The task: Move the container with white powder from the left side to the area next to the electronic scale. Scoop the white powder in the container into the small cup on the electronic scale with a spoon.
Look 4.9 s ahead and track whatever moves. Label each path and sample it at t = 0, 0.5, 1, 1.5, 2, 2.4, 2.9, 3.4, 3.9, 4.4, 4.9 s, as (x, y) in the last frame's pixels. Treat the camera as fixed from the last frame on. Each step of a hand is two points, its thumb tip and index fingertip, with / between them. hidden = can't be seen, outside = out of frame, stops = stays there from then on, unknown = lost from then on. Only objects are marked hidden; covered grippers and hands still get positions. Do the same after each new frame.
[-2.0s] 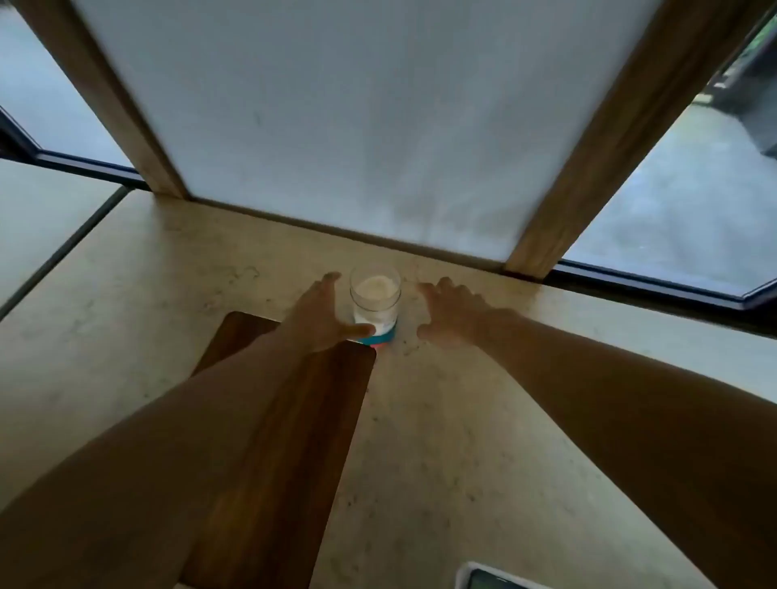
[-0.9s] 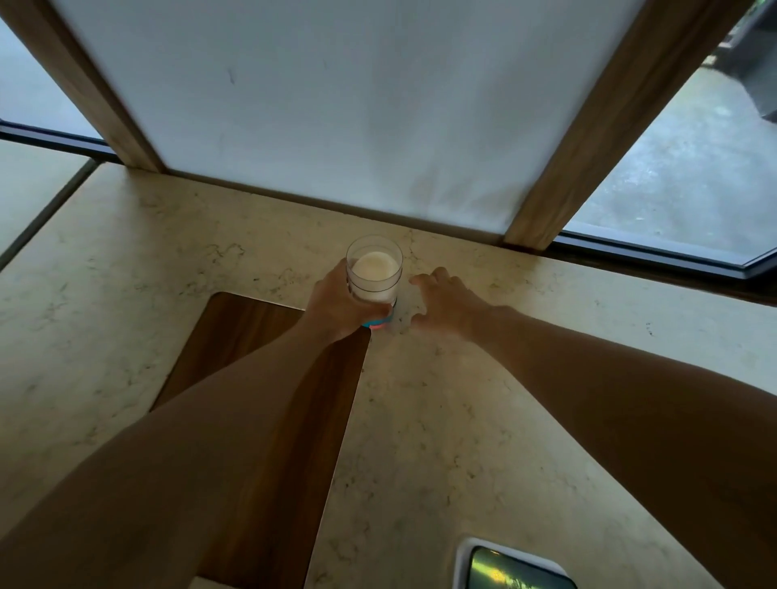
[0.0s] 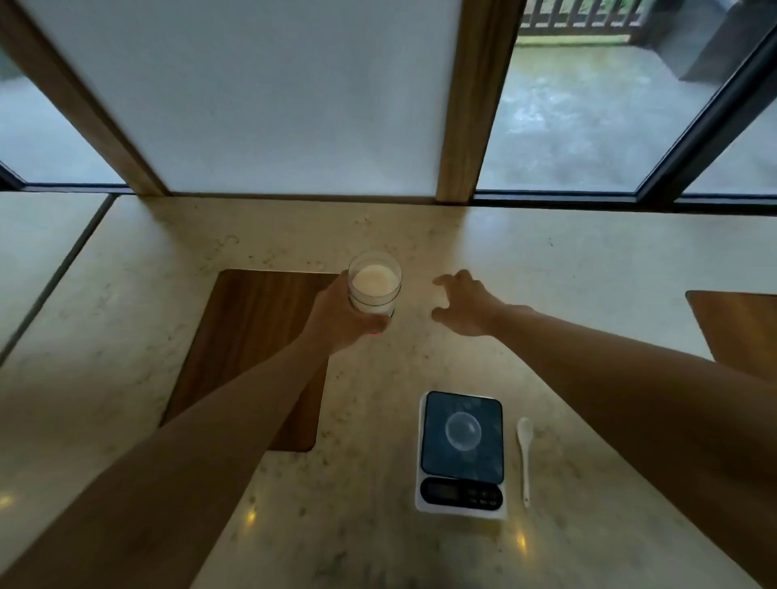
clear powder container with teal base: (374, 289) (389, 336) (397, 377) (406, 393) (402, 391) (406, 392) (413, 389) (418, 401) (429, 403) (422, 400) (424, 406)
small white plastic spoon: (526, 457) (526, 457) (526, 457) (526, 457) (516, 450) (536, 418) (477, 366) (453, 389) (448, 384) (444, 378) (443, 400)
left hand: (390, 322)/(371, 276) (406, 372)/(386, 318) (413, 413)/(394, 357) (418, 434)/(403, 375) (418, 431)/(400, 371) (420, 431)/(402, 372) (426, 433)/(406, 371) (426, 443)/(412, 379) (430, 446)/(421, 377) (427, 445)/(414, 376) (426, 450)/(416, 384)
right hand: (431, 316)/(437, 279) (496, 396)/(499, 373) (523, 453)/(527, 450) (522, 483)/(536, 502) (510, 483)/(527, 498) (525, 450)/(541, 475) (503, 402)/(497, 411) (496, 413)/(491, 412) (483, 400)/(487, 413) (478, 394)/(478, 395) (474, 408)/(482, 423)

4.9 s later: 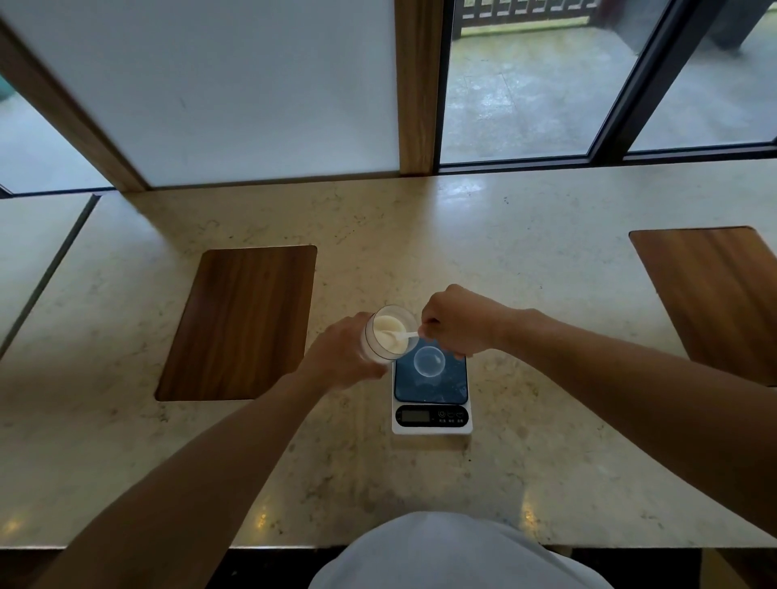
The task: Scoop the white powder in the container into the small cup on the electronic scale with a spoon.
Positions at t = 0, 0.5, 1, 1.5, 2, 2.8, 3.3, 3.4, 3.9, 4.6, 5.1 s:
clear powder container with teal base: (388, 335) (389, 336) (385, 339) (368, 345) (366, 355) (365, 356) (368, 355) (369, 356) (370, 355) (379, 354) (387, 357)
small white plastic spoon: (408, 334) (407, 336) (410, 333) (440, 336) (453, 363) (450, 359) (451, 357) (452, 357) (453, 354) (405, 342) (408, 351)
left hand: (392, 370)/(380, 317) (392, 373)/(381, 319) (394, 373)/(379, 320) (380, 376)/(368, 330) (375, 387)/(362, 339) (373, 389)/(361, 339) (375, 386)/(364, 340) (375, 388)/(364, 340) (379, 386)/(366, 340) (393, 387)/(374, 341) (392, 391)/(380, 338)
right hand: (427, 324)/(436, 339) (432, 327)/(441, 345) (439, 326)/(447, 349) (473, 333)/(479, 357) (483, 365)/(486, 387) (477, 358)/(479, 378) (475, 354)/(478, 370) (474, 354)/(480, 369) (470, 353)/(480, 366) (431, 344)/(431, 342) (432, 359)/(427, 347)

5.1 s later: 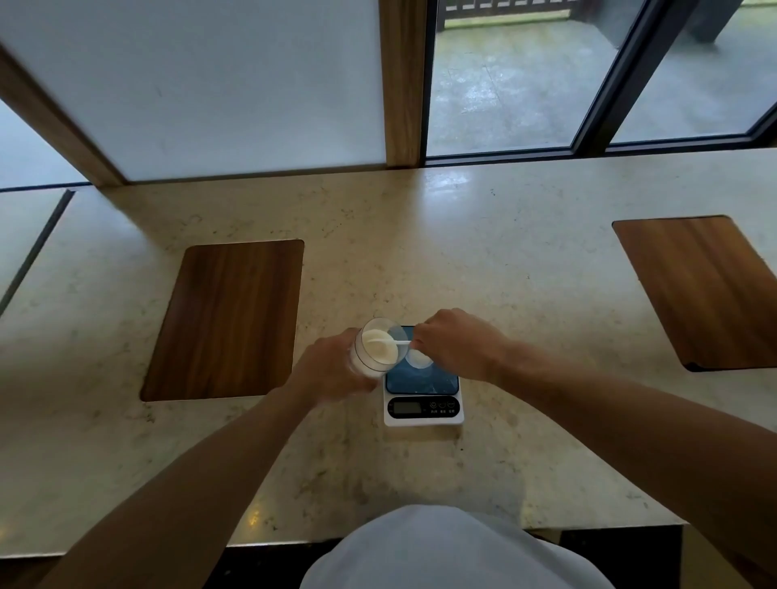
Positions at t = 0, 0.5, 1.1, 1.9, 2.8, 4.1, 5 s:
clear powder container with teal base: (378, 350) (377, 354) (377, 349) (362, 348) (353, 353) (355, 345) (336, 315)
small white plastic spoon: (399, 342) (395, 353) (397, 346) (413, 327) (439, 351) (442, 339) (402, 284)
left hand: (384, 384)/(370, 331) (382, 383)/(371, 333) (384, 383)/(368, 333) (378, 378)/(359, 337) (364, 382)/(343, 340) (372, 370)/(349, 333) (353, 336)/(329, 306)
right hand: (423, 350)/(418, 339) (412, 342)/(421, 354) (421, 338)/(426, 356) (443, 322)/(449, 346) (467, 348)/(468, 370) (464, 343)/(471, 352) (414, 293)/(407, 306)

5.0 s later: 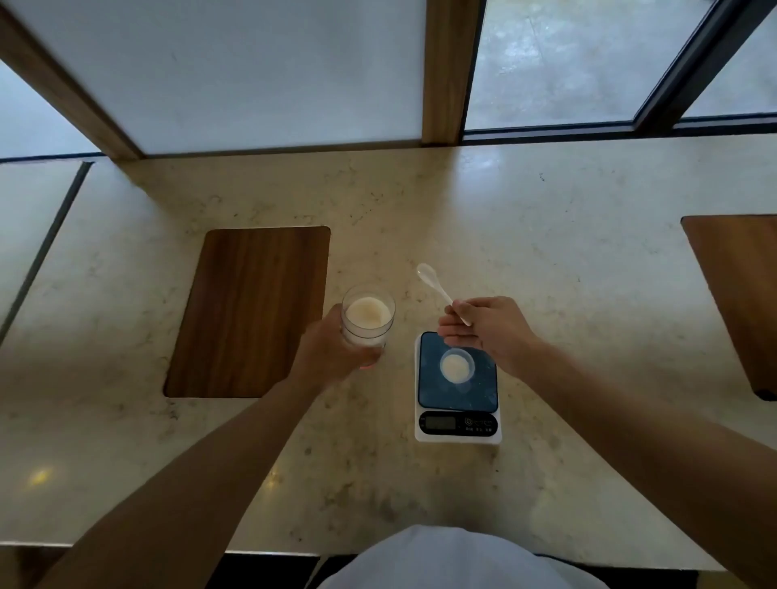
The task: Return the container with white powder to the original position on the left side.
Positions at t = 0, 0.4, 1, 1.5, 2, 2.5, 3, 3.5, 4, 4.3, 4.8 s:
clear powder container with teal base: (367, 321) (344, 254) (322, 193) (316, 181) stops
small white plastic spoon: (442, 291) (405, 244) (372, 204) (366, 196) (363, 194) (362, 197) (385, 215) (443, 262) (502, 341) (512, 374) (512, 398)
left hand: (385, 348)/(359, 310) (362, 278)/(336, 237) (341, 213)/(311, 185) (336, 193)/(307, 172) (332, 192)/(300, 173) (336, 204)/(297, 177) (342, 224)/(292, 201) (381, 285)/(337, 251) (418, 347)/(383, 308) (423, 371)/(389, 333) (427, 389)/(395, 352)
right hand: (456, 303)/(446, 316) (418, 258)/(410, 268) (381, 218)/(374, 228) (375, 209)/(368, 217) (373, 207)/(367, 214) (373, 209)/(366, 217) (397, 232)/(389, 236) (457, 280)/(446, 286) (509, 360)/(505, 356) (519, 401)/(518, 395) (516, 420)/(517, 414)

